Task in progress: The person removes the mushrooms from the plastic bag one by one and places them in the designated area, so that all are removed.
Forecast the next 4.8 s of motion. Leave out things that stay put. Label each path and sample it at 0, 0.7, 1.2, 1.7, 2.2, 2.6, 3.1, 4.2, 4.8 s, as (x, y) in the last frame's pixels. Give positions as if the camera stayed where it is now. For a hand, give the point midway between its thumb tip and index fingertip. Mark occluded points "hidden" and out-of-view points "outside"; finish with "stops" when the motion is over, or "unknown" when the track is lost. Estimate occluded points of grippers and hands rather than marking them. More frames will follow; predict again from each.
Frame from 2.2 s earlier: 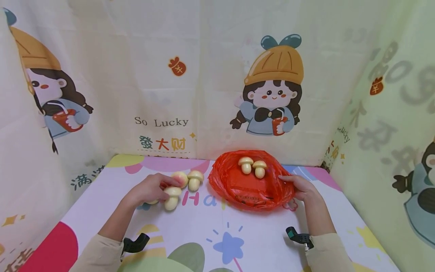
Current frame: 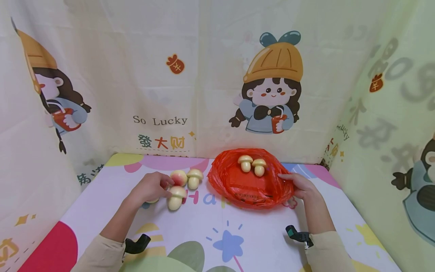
cream toy mushroom: (177, 197) (180, 199) (181, 199) (186, 198) (186, 198) (187, 197) (187, 198) hidden hidden
left hand: (171, 193) (177, 193) (182, 194) (187, 194) (187, 193) (187, 192) (201, 181) (242, 165) (248, 163)

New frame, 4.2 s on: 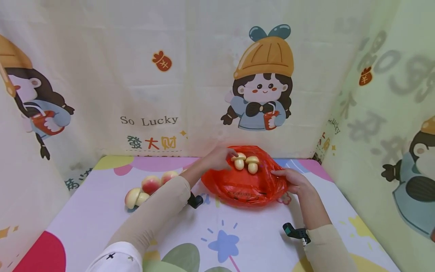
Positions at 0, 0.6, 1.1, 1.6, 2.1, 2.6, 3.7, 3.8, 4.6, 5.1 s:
cream toy mushroom: (239, 160) (239, 161) (240, 161) (240, 163) (241, 165) (241, 166) (242, 167) (242, 168) (238, 171) (237, 175)
left hand: (235, 163) (241, 161) (242, 160) (243, 163) (243, 166) (244, 166) (245, 170) (245, 170) (242, 172) (241, 178)

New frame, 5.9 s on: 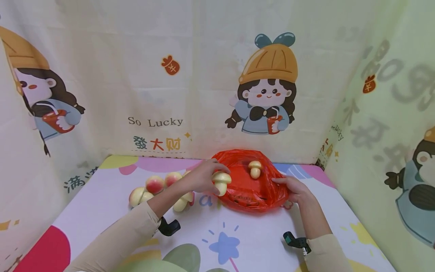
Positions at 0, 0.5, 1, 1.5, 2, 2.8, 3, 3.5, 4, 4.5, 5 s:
cream toy mushroom: (221, 183) (208, 185) (189, 183) (175, 185) (165, 188) (162, 193) (162, 194) (164, 197) stops
left hand: (225, 186) (211, 188) (193, 185) (177, 188) (168, 191) (165, 196) (165, 199) (167, 202) (166, 201) (165, 201) (169, 197)

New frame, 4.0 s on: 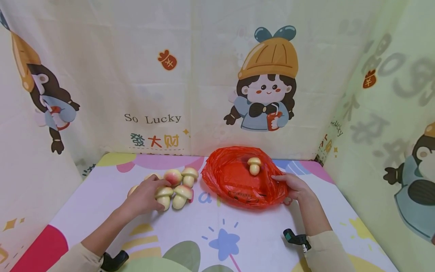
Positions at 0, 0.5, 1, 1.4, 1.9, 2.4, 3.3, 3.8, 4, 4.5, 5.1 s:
left hand: (165, 200) (164, 200) (168, 195) (183, 188) (214, 181) (235, 175) (252, 165) (255, 165) (258, 165) stops

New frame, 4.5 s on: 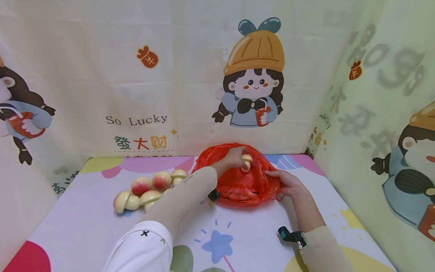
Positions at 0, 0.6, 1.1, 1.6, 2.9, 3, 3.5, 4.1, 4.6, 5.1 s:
cream toy mushroom: (246, 162) (246, 163) (246, 163) (245, 165) (233, 169) (230, 170) (204, 169) (180, 180) (161, 190) (150, 199)
left hand: (249, 160) (248, 160) (248, 161) (247, 163) (235, 168) (232, 168) (205, 168) (178, 179) (158, 188) (146, 196)

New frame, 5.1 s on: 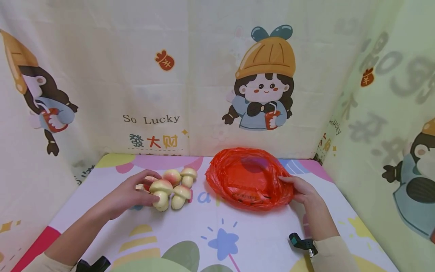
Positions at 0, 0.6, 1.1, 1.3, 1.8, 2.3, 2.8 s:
cream toy mushroom: (161, 193) (144, 202) (141, 211) stops
left hand: (158, 190) (142, 200) (139, 209) (139, 211) (141, 213) stops

